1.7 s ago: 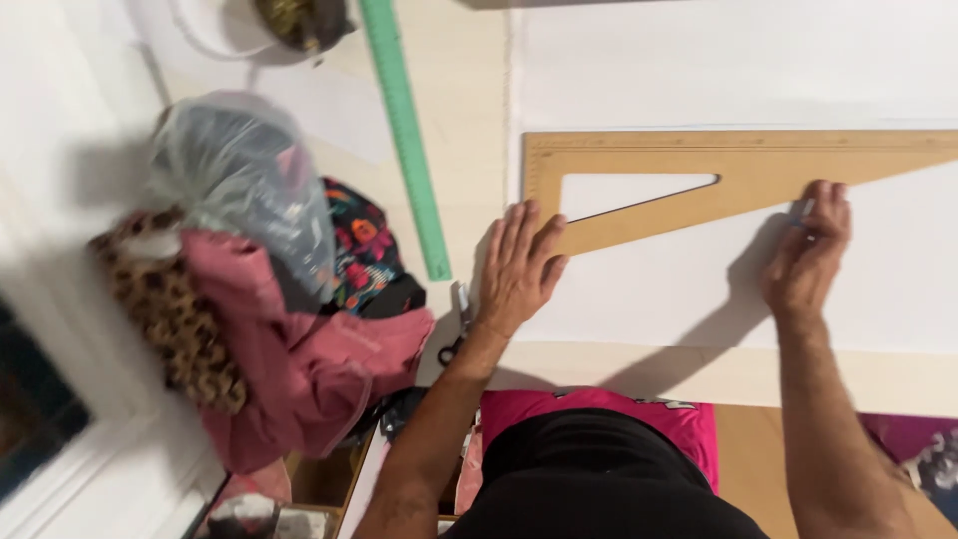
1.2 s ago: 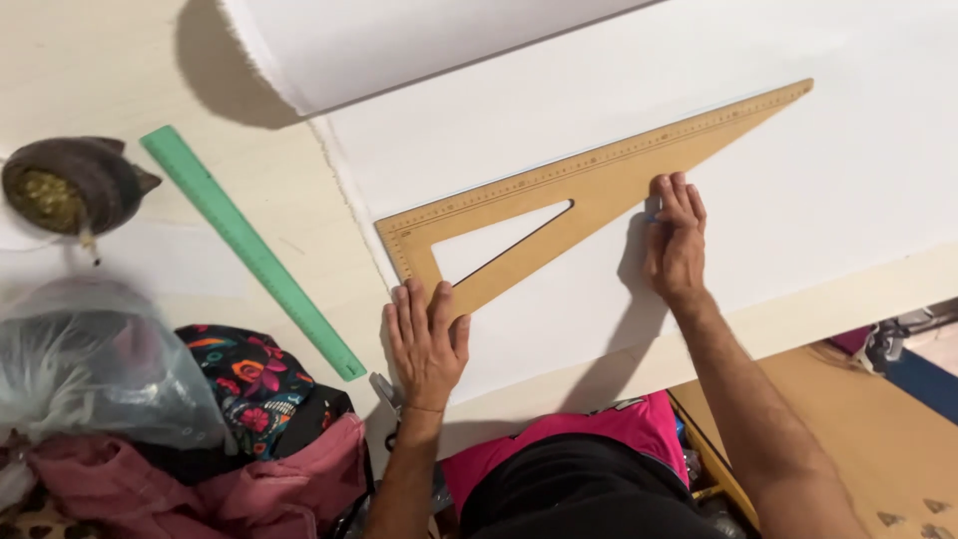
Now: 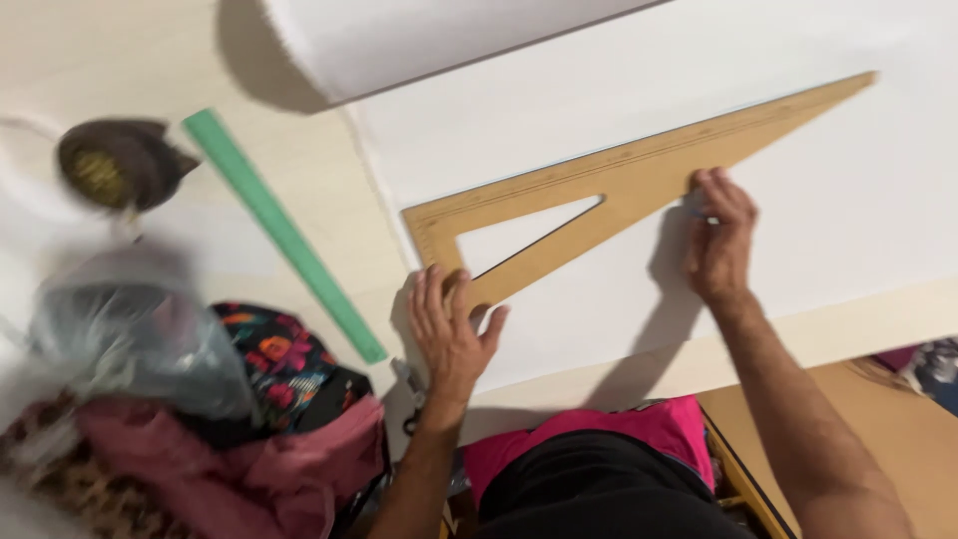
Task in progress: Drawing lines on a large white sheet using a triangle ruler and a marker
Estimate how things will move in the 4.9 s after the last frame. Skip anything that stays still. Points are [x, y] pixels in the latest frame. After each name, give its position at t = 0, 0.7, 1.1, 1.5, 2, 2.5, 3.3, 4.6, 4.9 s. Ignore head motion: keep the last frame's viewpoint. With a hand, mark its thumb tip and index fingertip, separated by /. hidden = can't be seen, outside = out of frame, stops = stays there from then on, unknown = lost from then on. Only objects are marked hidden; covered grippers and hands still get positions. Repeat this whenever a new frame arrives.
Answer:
wooden triangle ruler: [620, 190] [592, 199] [583, 204] [587, 208] [583, 207] [588, 206] [604, 201] [656, 196] [848, 172]
blue marking chalk: [711, 222] [674, 227] [586, 181] [543, 167] [541, 168] [499, 174] hidden outside outside
left hand: [504, 303]/[465, 267] [509, 280]/[458, 236] [514, 282]/[461, 233] [514, 278]/[460, 231] [512, 278]/[459, 231] [514, 278]/[461, 231] [522, 280]/[462, 232] [579, 283]/[532, 234] [735, 258]/[708, 209]
right hand: [696, 213]/[696, 203] [686, 234]/[670, 219] [602, 181]/[604, 183] [554, 167]/[550, 166] [549, 168]/[549, 164] [505, 173]/[502, 173] [430, 215]/[410, 202] outside outside

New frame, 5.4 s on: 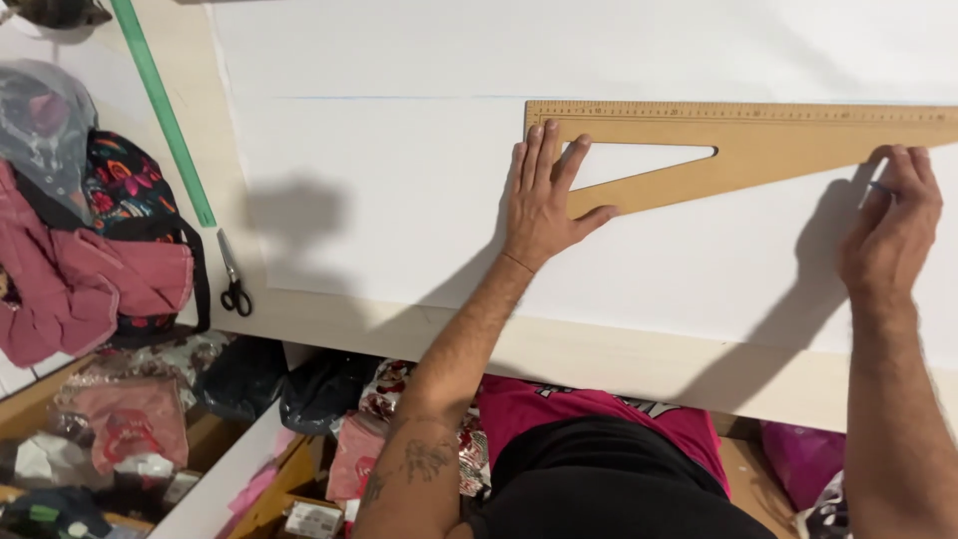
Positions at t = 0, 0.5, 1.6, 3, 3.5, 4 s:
wooden triangle ruler: [733, 150] [747, 127] [764, 111] [738, 120] [707, 155] [708, 150]
blue marking chalk: [877, 186] [904, 148] outside hidden hidden [749, 186]
left hand: [619, 210]/[584, 140] [627, 195]/[594, 118] [649, 175]/[611, 99] [617, 187]/[587, 124] [591, 199]/[574, 145] [610, 213]/[574, 138]
right hand: [879, 180]/[868, 162] [909, 161]/[898, 155] outside [610, 85]/[603, 70] [559, 202]/[553, 191] [745, 188]/[745, 184]

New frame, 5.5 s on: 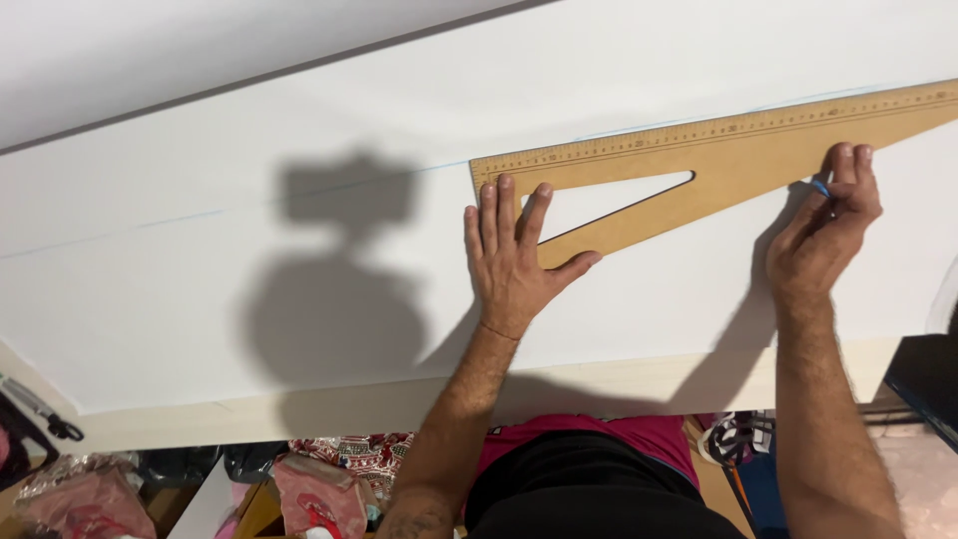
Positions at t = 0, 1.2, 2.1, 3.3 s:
wooden triangle ruler: [713, 168] [732, 157] [718, 164] [689, 241]
left hand: [602, 253]/[544, 187] [615, 249]/[553, 179] [606, 251]/[546, 184] [583, 311]/[532, 250]
right hand: [828, 199]/[834, 179] outside [907, 76]/[919, 72] [661, 244]/[656, 222]

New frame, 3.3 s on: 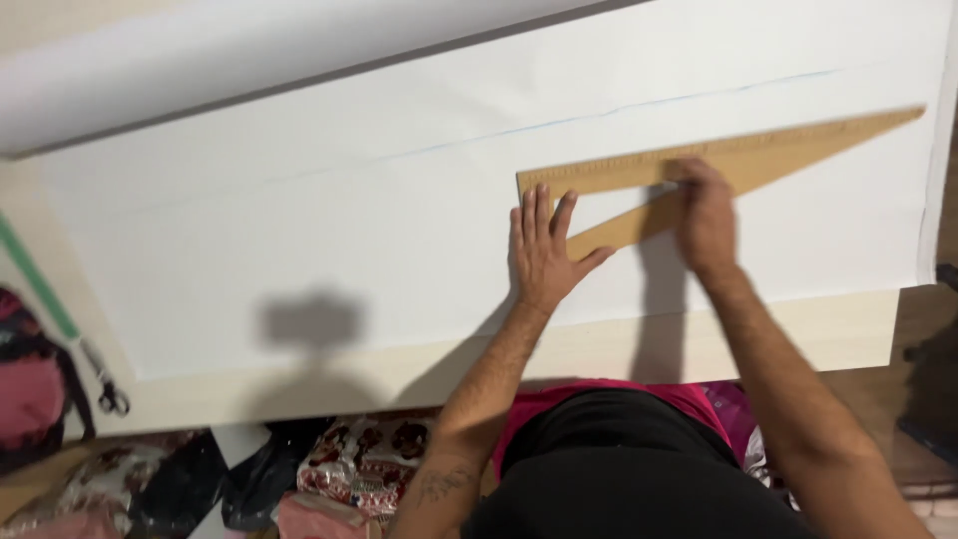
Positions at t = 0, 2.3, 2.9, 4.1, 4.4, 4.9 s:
wooden triangle ruler: [700, 175] [268, 256] [300, 247] [255, 256] [254, 256] [274, 248]
blue marking chalk: hidden [281, 273] [432, 239] [237, 217] [257, 215] [294, 212]
left hand: [613, 254]/[568, 192] [254, 312]/[208, 258] [269, 308]/[220, 252] [253, 304]/[203, 253] [254, 305]/[202, 252] [238, 306]/[192, 254]
right hand: [676, 186]/[671, 168] [260, 249]/[303, 281] [430, 249]/[435, 236] [237, 207]/[239, 215] [249, 197]/[251, 202] [299, 204]/[300, 215]

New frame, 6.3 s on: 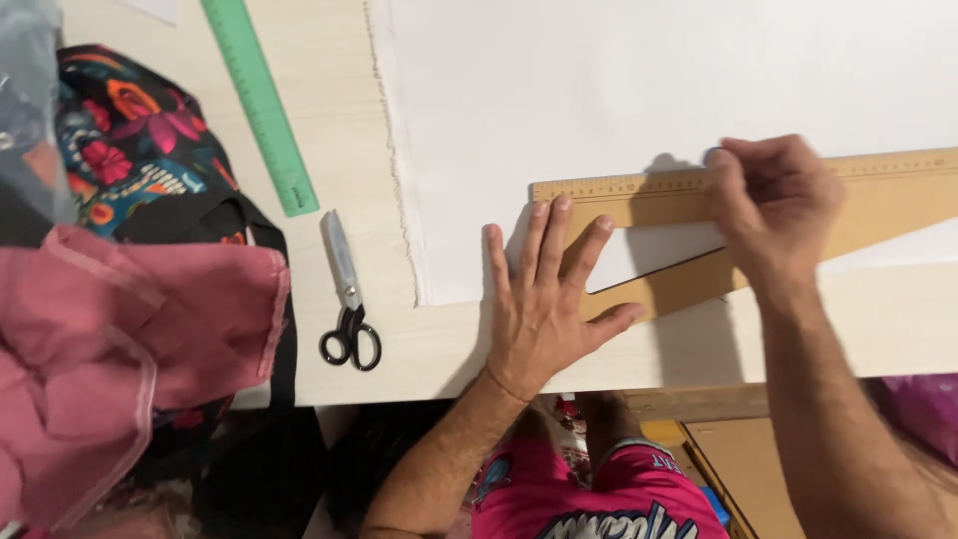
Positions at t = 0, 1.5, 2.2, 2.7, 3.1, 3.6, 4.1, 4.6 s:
wooden triangle ruler: [838, 217] [840, 208] [950, 200] outside outside outside outside outside
blue marking chalk: [711, 156] [743, 171] [865, 160] [806, 152] [794, 146] [785, 144] [786, 144] [889, 145]
left hand: [644, 310]/[605, 218] [654, 303]/[616, 217] [776, 300]/[746, 206] [781, 298]/[750, 202] [772, 294]/[744, 199] [771, 292]/[740, 198] [765, 296]/[743, 198] [801, 299]/[774, 206]
right hand: [718, 150]/[725, 155] [760, 153]/[764, 169] [883, 145]/[895, 153] [819, 138]/[819, 146] [802, 131]/[806, 138] [789, 135]/[802, 141] [794, 136]/[807, 144] [909, 132]/[915, 148]

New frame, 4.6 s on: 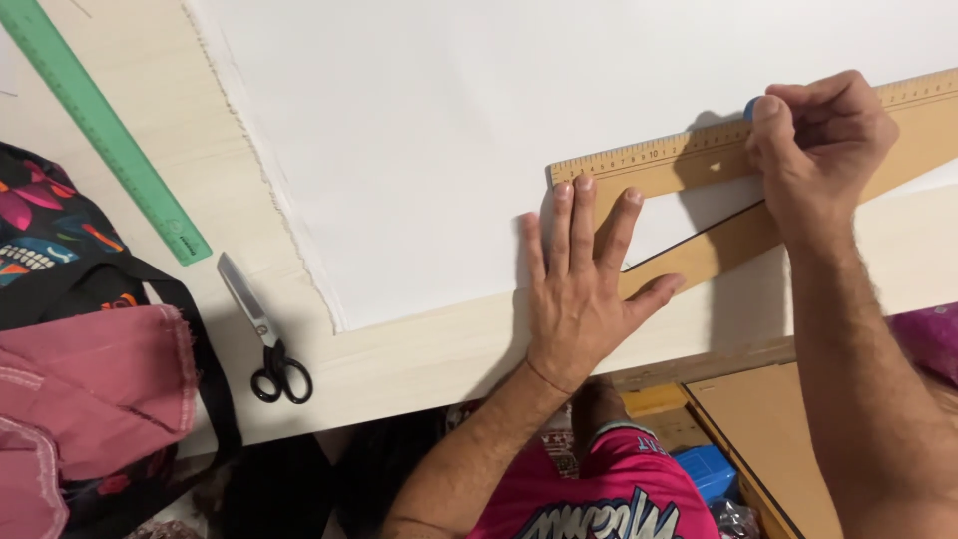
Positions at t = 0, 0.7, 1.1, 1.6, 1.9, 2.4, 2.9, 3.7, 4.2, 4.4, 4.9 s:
wooden triangle ruler: [871, 148] outside outside outside outside outside outside outside outside outside outside
blue marking chalk: [753, 109] [884, 79] [877, 73] [873, 75] [842, 75] [814, 89] [811, 73] outside outside outside outside
left hand: [687, 281]/[636, 194] [823, 255]/[781, 154] [821, 251]/[776, 153] [826, 254]/[777, 153] [825, 254]/[774, 151] [816, 252]/[767, 154] [803, 258]/[765, 153] [847, 256]/[811, 159] outside outside outside/[955, 114]
right hand: [769, 93]/[777, 109] [907, 58]/[923, 66] [896, 54]/[917, 64] [880, 57]/[890, 67] [856, 61]/[852, 66] [828, 77]/[832, 87] [819, 71]/[833, 79] outside outside outside outside

